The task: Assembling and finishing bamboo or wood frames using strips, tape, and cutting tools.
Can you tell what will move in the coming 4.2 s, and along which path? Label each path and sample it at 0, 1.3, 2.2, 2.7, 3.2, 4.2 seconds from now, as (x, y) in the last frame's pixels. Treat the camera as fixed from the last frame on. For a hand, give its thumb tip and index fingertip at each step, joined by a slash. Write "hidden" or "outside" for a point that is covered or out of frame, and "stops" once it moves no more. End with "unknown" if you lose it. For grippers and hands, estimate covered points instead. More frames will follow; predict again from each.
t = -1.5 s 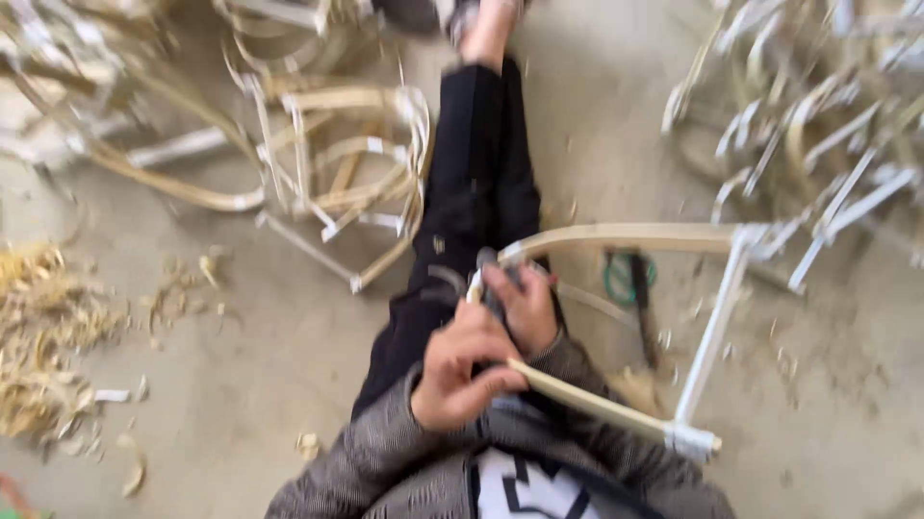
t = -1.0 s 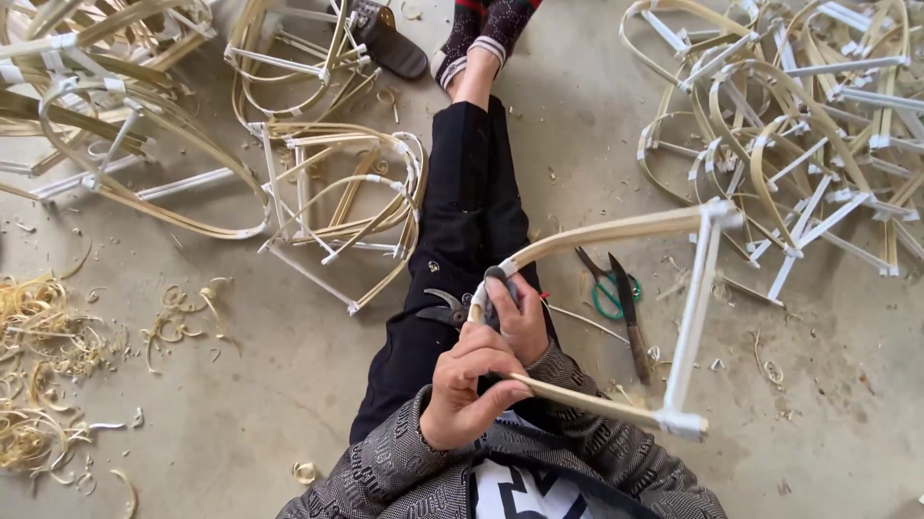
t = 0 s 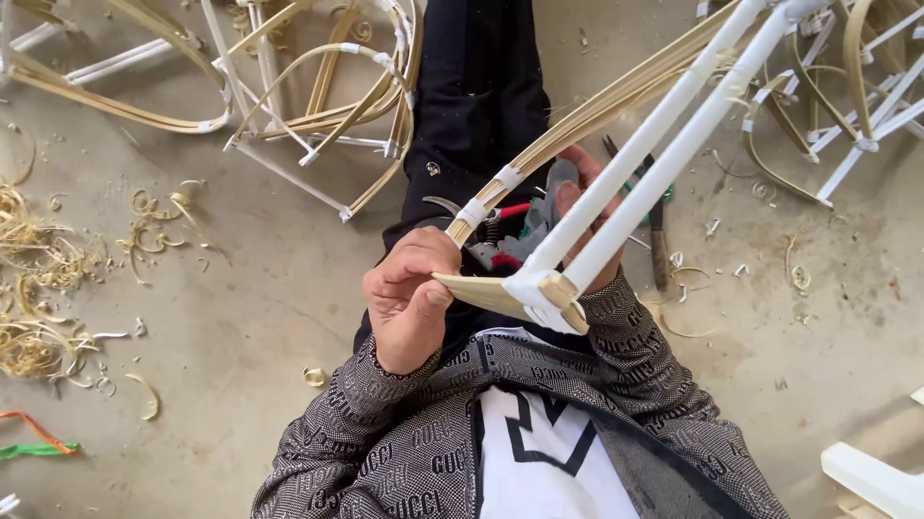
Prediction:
curved bamboo frame with white taped crossbars: (552, 144) (510, 158) (502, 183) (506, 180) (508, 175) (517, 177)
grey cloth glove: (546, 216) (620, 292) stops
dark knife with wooden handle: (657, 231) (670, 188) (518, 283) (512, 277) (515, 277) (530, 280)
left hand: (444, 289)/(453, 278) (388, 285)/(399, 272) (503, 379)/(497, 350) (527, 392)/(517, 362) (523, 396)/(515, 364) (476, 243)/(478, 217)
right hand: (564, 185)/(563, 148) (674, 194)/(694, 192) (521, 262)/(494, 227) (520, 228)/(483, 203) (520, 228)/(484, 203) (521, 239)/(491, 212)

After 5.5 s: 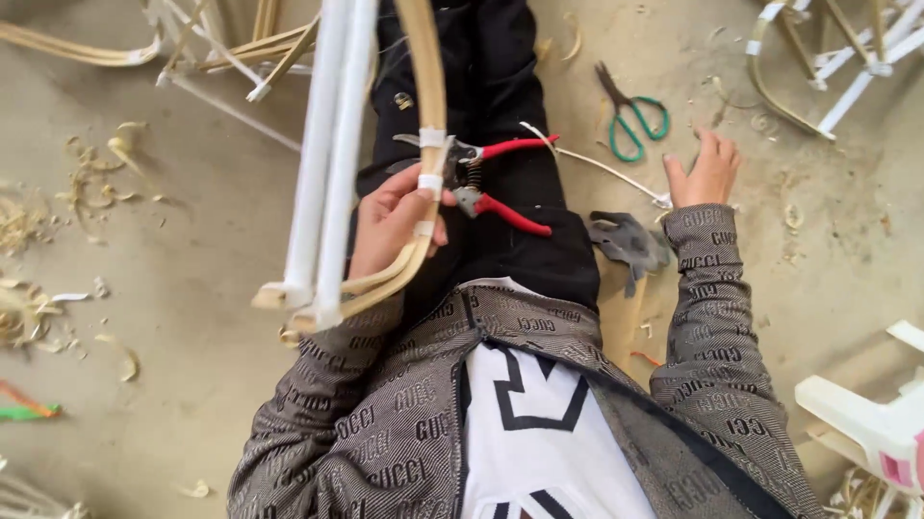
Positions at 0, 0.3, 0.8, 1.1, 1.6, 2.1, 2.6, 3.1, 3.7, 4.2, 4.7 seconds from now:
curved bamboo frame with white taped crossbars: (430, 104) (437, 168) (465, 177) (485, 176) (464, 178) (434, 113) (490, 138) (535, 158) (533, 157) (537, 161) (526, 171)
grey cloth glove: (630, 245) (630, 245) (630, 245) (630, 245) (630, 245) (630, 245) (576, 185) (437, 188) (447, 184) (428, 182) (382, 201)
green-handled scissors: (630, 112) (633, 122) (546, 187) (534, 195) (669, 121) (670, 102) stops
left hand: (428, 189)/(442, 166) (442, 202)/(455, 195) (451, 199)/(461, 178) (457, 200)/(470, 176) (451, 208)/(469, 192) (434, 194)/(448, 178) (463, 220)/(472, 192) (483, 237)/(489, 204) (484, 239)/(497, 216) stops
right hand: (667, 161)/(701, 131) (639, 148)/(655, 120) (548, 225)/(568, 167) (543, 221)/(549, 174) (650, 142)/(684, 121) (671, 198)/(684, 189) (624, 197)/(634, 178) (506, 193)/(512, 181) (505, 207)/(504, 203) (502, 202)/(503, 192) (480, 210)/(488, 190)

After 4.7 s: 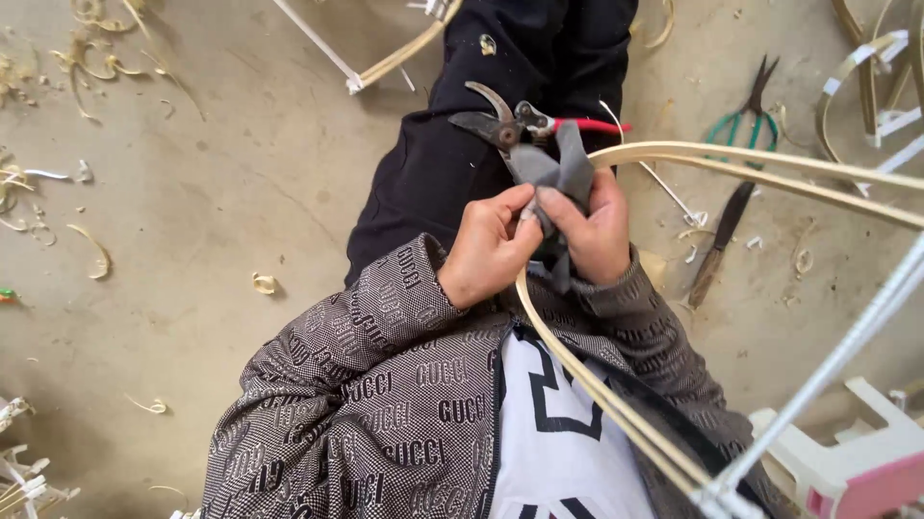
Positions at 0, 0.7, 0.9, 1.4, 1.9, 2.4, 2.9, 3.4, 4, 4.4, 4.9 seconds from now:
curved bamboo frame with white taped crossbars: (606, 156) (589, 138) (591, 139) (604, 164) (610, 170) (600, 154) (594, 147) (582, 133) (601, 143) (610, 148) (572, 142)
grey cloth glove: (556, 176) (597, 204) (570, 202) (556, 219) (568, 216) (554, 197) (589, 198) (570, 195) (564, 182) (574, 182) (642, 198)
left hand: (541, 218)/(556, 196) (530, 214)/(542, 174) (532, 216)/(544, 178) (535, 216)/(544, 179) (534, 222)/(547, 181) (533, 219)/(548, 186) (531, 217)/(551, 186) (525, 223)/(542, 189) (532, 222)/(546, 179) (534, 225)/(549, 183) (514, 219)/(532, 184)
right hand: (546, 186)/(557, 166) (614, 188)/(610, 155) (565, 203)/(567, 167) (557, 206)/(546, 171) (573, 193)/(568, 158) (558, 190)/(552, 176) (615, 163)/(608, 159) (590, 172)/(598, 137) (568, 164)/(570, 152) (572, 165)/(573, 154) (678, 174)/(678, 170)

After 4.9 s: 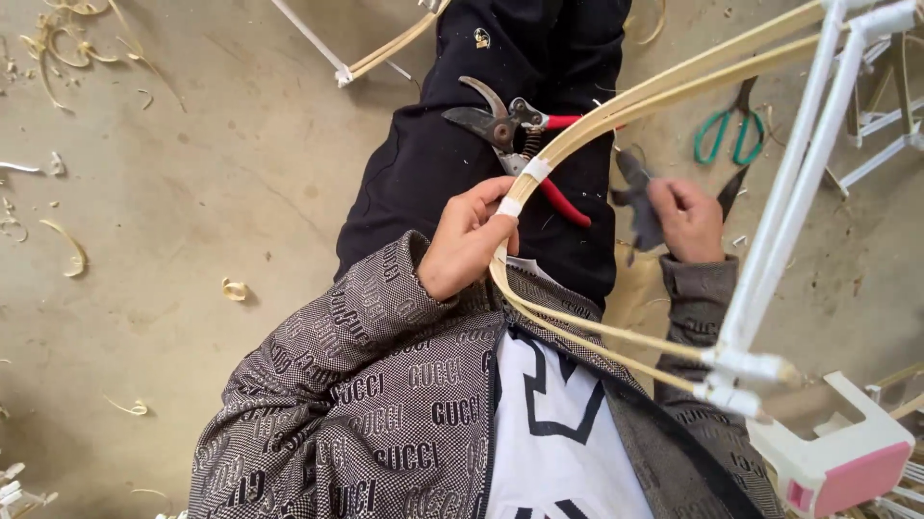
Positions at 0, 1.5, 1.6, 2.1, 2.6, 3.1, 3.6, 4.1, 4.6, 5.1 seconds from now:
curved bamboo frame with white taped crossbars: (570, 141) (561, 150) (574, 140) (533, 188) (525, 210) (502, 211) (495, 212) (512, 192) (532, 175) (530, 117)
grey cloth glove: (638, 199) hidden hidden (652, 220) stops
dark knife with wooden handle: (729, 195) (666, 225) (665, 193) (538, 231) (539, 224) (591, 291) (591, 281) (603, 263) (594, 274) (573, 269)
left hand: (512, 218)/(530, 183) (463, 168)/(497, 156) (465, 188)/(500, 181) (467, 212)/(493, 193) (470, 215)/(490, 194) (460, 212)/(479, 192) (463, 228)/(489, 212) (467, 236)/(506, 209) (457, 226)/(494, 243) (488, 235)/(504, 207)
right hand: (674, 175)/(674, 171) (591, 169)/(564, 168) (595, 172)/(572, 157) (503, 233)/(487, 182) (504, 226)/(487, 188) (515, 226)/(491, 186) (533, 210)/(508, 177) (557, 184)/(531, 154) (541, 186)/(518, 170) (548, 200)/(528, 160)

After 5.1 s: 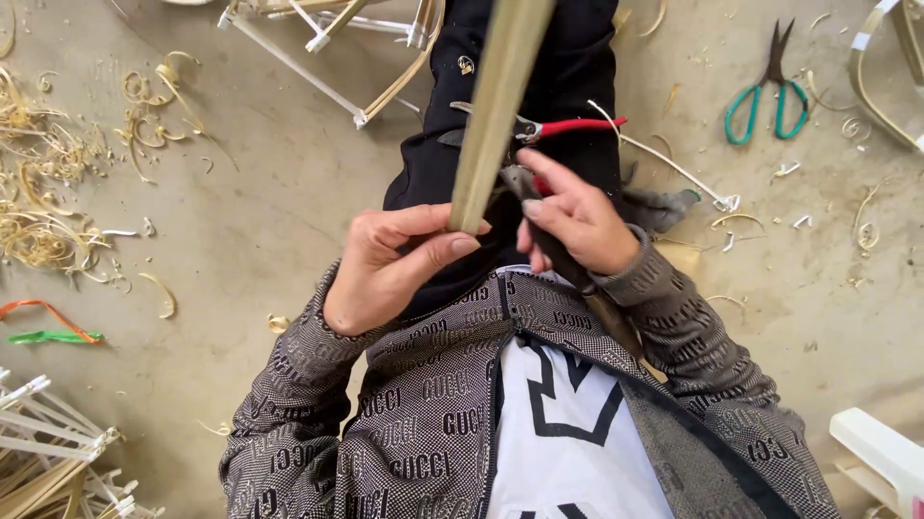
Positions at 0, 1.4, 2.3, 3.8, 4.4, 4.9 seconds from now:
curved bamboo frame with white taped crossbars: (488, 130) (398, 248) (429, 324) (424, 356) (443, 353) (452, 362)
dark knife with wooden handle: (570, 267) (677, 200) stops
red-handled pruning shears: (527, 144) (527, 144) (517, 165) (519, 153) (524, 234) (537, 244)
left hand: (466, 243)/(480, 215) (327, 182)/(330, 134) (453, 201)/(476, 175) (449, 239)/(468, 207) (456, 235)/(473, 203) (472, 247)/(494, 223)
right hand: (539, 203)/(520, 167) (531, 228)/(543, 188) (517, 218)/(521, 128) (524, 199)/(521, 111) (529, 265)/(512, 183) (521, 262)/(525, 187)

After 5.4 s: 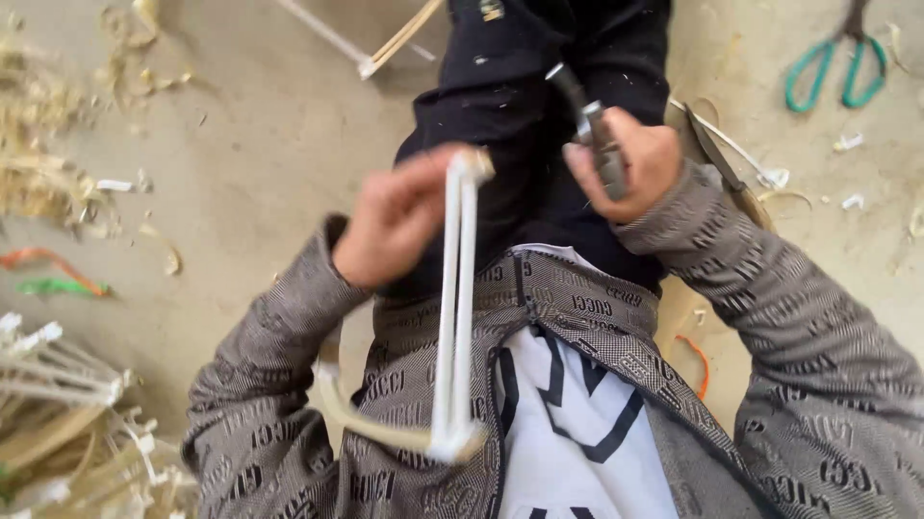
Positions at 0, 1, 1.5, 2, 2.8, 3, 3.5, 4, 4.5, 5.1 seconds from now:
curved bamboo frame with white taped crossbars: (450, 324) (474, 345) (482, 377) (480, 375) (451, 337) (466, 346) (463, 328) (449, 274) (505, 280) (518, 244)
red-handled pruning shears: (596, 137) (584, 132) (553, 121) (553, 121) (566, 204) (554, 221) (555, 203) (539, 129) (544, 102) (544, 102)
left hand: (440, 182)/(467, 147) (493, 199)/(515, 173) (495, 252)/(508, 242) (492, 256)/(504, 247) (461, 207)/(481, 177) (478, 213)/(500, 182) (478, 208)/(501, 181) (450, 160)/(472, 108) (516, 173)/(543, 147) (521, 137)/(547, 111)
right hand: (571, 171)/(587, 150) (543, 189)/(578, 99) (523, 261)/(524, 241) (519, 258)/(521, 252) (565, 227)/(564, 158) (553, 252)/(552, 167) (546, 208)/(556, 177) (501, 200)/(562, 71) (511, 133)/(553, 103) (514, 98)/(563, 64)

